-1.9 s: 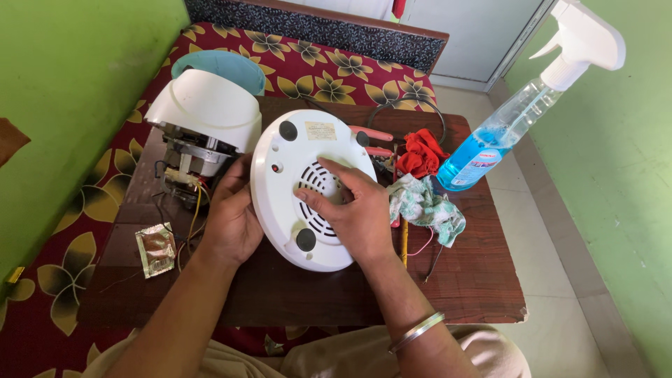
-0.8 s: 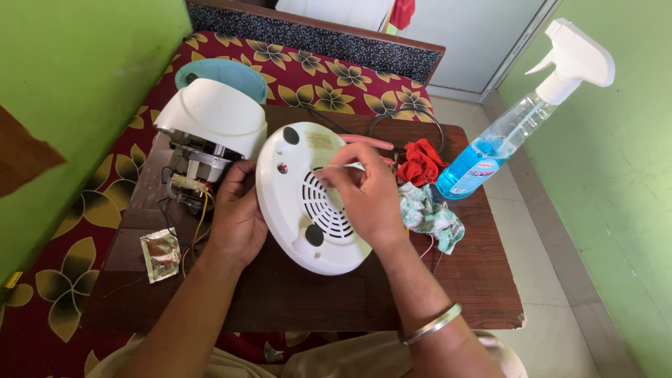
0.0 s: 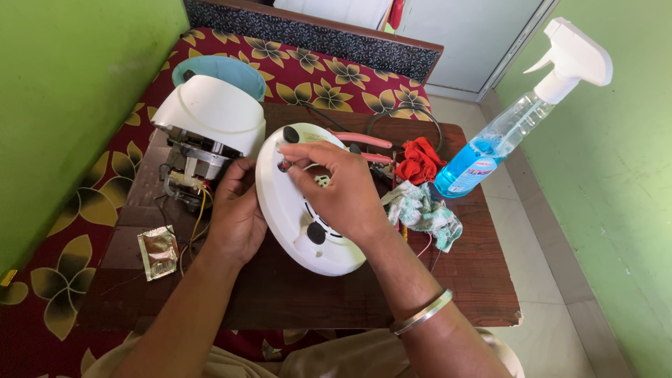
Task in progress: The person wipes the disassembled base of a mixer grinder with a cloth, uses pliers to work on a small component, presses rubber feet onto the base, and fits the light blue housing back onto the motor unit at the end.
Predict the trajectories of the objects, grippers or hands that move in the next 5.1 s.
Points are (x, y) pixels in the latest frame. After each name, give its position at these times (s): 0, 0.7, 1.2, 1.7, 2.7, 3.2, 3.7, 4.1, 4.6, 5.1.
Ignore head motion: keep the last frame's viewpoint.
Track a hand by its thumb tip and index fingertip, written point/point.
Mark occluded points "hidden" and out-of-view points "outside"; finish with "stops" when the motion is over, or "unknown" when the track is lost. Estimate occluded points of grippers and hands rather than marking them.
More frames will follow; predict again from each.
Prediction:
round white vented grinder base: (313, 200) (316, 201) (323, 196) (327, 193) (307, 218) (311, 196) (306, 186) (304, 182) (308, 181) (320, 176)
left hand: (264, 178)/(262, 162) (268, 183)/(263, 165) (289, 171)/(280, 155) (313, 164)/(310, 146) (257, 192)/(258, 184) (272, 188)/(271, 178) (257, 178)/(268, 166) (272, 189)/(280, 180) (263, 172)/(296, 183) (279, 164)/(298, 165)
right hand: (291, 171)/(284, 150) (291, 172)/(286, 151) (314, 166)/(311, 156) (337, 163)/(335, 156) (285, 236)/(294, 184) (294, 248)/(313, 174) (306, 241)/(320, 172) (309, 239)/(322, 169) (310, 232)/(329, 166) (324, 228)/(336, 158)

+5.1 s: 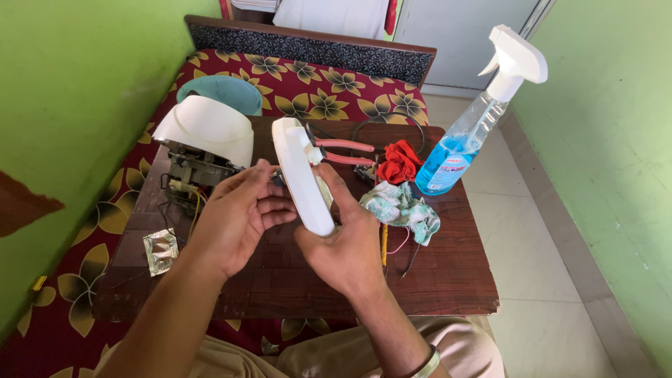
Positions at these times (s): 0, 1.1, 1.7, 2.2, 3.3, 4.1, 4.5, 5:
round white vented grinder base: (303, 178) (329, 170) (321, 174) (319, 175) (323, 186) (319, 184) (314, 188) (319, 180)
left hand: (266, 169)/(286, 169) (303, 166)/(320, 179) (297, 168)/(313, 182) (289, 160)/(313, 187) (293, 163)/(313, 169) (307, 179)/(283, 147) (286, 196)/(303, 130) (292, 186)/(313, 154)
right hand: (306, 226)/(315, 161) (330, 221)/(336, 162) (325, 226)/(334, 163) (323, 227)/(331, 165) (326, 217)/(339, 159) (323, 222)/(335, 160) (335, 214)/(328, 158) (343, 176)/(340, 140)

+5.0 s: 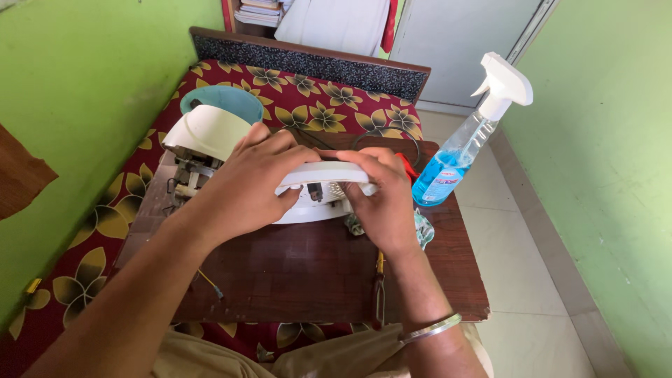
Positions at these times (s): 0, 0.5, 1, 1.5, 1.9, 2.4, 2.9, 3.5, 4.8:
round white vented grinder base: (320, 189) (322, 214) (301, 214) (301, 206) stops
left hand: (294, 194)/(315, 164) (302, 204)/(293, 171) (304, 184)/(298, 167) (316, 197)/(299, 158) (318, 199)/(309, 161) (320, 202)/(311, 161) (317, 202)/(311, 157) (315, 201)/(315, 160) (312, 198)/(303, 150)
right hand: (343, 186)/(342, 152) (304, 216)/(312, 184) (314, 193)/(314, 171) (320, 203)/(323, 179) (318, 204)/(321, 181) (326, 199)/(323, 191) (328, 190)/(322, 185) (326, 188)/(326, 199) (318, 190)/(320, 192)

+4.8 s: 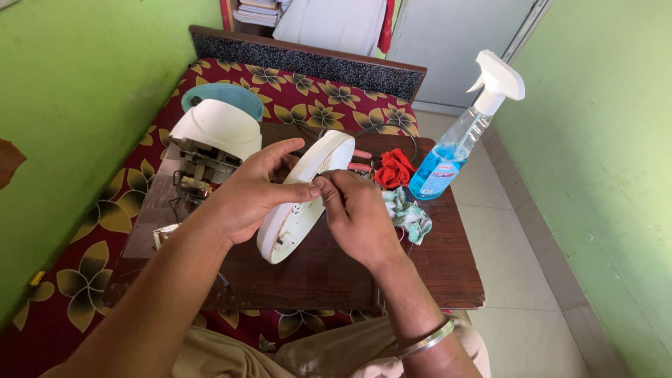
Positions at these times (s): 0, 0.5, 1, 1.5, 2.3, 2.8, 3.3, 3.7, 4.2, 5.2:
round white vented grinder base: (304, 197) (303, 197) (305, 197) (304, 194) (308, 195) (309, 190) (308, 189) (307, 187) (295, 176) (309, 196)
white and green cloth: (407, 214) (407, 214) (407, 214) (407, 214) (407, 214) (407, 214) (407, 214) (407, 214) (407, 214) (384, 207)
left hand: (314, 191)/(304, 146) (315, 191)/(306, 145) (315, 192)/(307, 143) (316, 191)/(310, 145) (320, 199)/(318, 148) (322, 196)/(321, 149) (325, 189)/(325, 149) (322, 184)/(321, 147) (299, 188)/(243, 154) (297, 256)/(312, 219)
right hand: (320, 182)/(321, 186) (322, 175)/(324, 201) (323, 175)/(322, 194) (328, 170)/(326, 192) (332, 174)/(324, 200) (332, 176)/(327, 189) (314, 194)/(331, 173) (313, 189)/(327, 171) (317, 236)/(310, 217) (397, 213)/(394, 199)

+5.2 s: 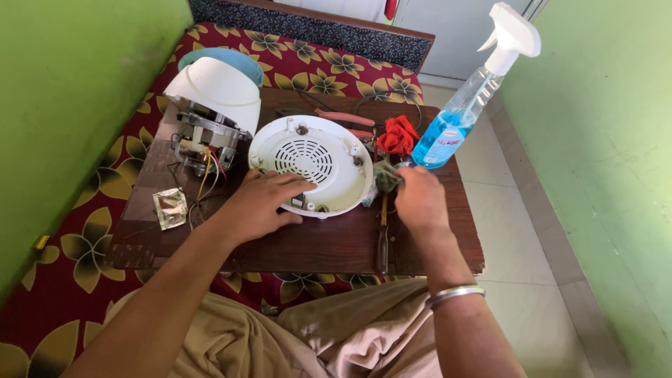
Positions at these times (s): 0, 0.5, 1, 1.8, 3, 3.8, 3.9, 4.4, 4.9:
white and green cloth: (386, 176) (393, 175) (341, 202) (324, 219) (360, 212) (326, 225) (341, 227) (343, 224) (302, 218)
left hand: (299, 225)/(314, 188) (300, 223)/(308, 196) (295, 220)/(305, 194) (290, 220)/(304, 198) (300, 227)/(311, 190) (296, 224)/(308, 197) (298, 226)/(310, 193) (297, 228)/(312, 192) (286, 211)/(308, 196)
right hand: (399, 184)/(396, 171) (409, 170)/(410, 152) (331, 227)/(313, 216) (326, 219)/(328, 206) (372, 209)/(368, 195) (343, 223)/(334, 211) (358, 219)/(348, 209) (351, 221)/(345, 210) (314, 221)/(316, 210)

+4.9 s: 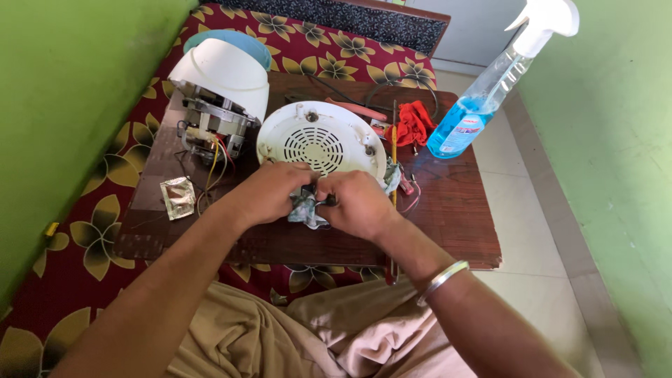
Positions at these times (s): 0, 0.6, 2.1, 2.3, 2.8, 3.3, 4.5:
round white vented grinder base: (320, 153) (322, 153) (319, 155) (318, 154) (318, 155) (315, 160) (312, 181)
white and green cloth: (311, 208) (333, 216) (418, 163) (435, 164) (429, 175) (443, 180) (443, 180)
long yellow-shafted screwdriver: (394, 196) (394, 196) (394, 196) (394, 196) (394, 196) (398, 205) (376, 125)
left hand: (294, 200)/(317, 185) (303, 211)/(318, 185) (310, 212)/(313, 193) (309, 212)/(312, 194) (304, 213)/(305, 199) (307, 216)/(310, 201) (303, 178)/(303, 160)
right hand: (323, 211)/(325, 200) (342, 213)/(337, 201) (429, 159)/(431, 150) (441, 158)/(451, 151) (431, 171)/(439, 161) (389, 196)/(392, 174) (363, 164)/(372, 133)

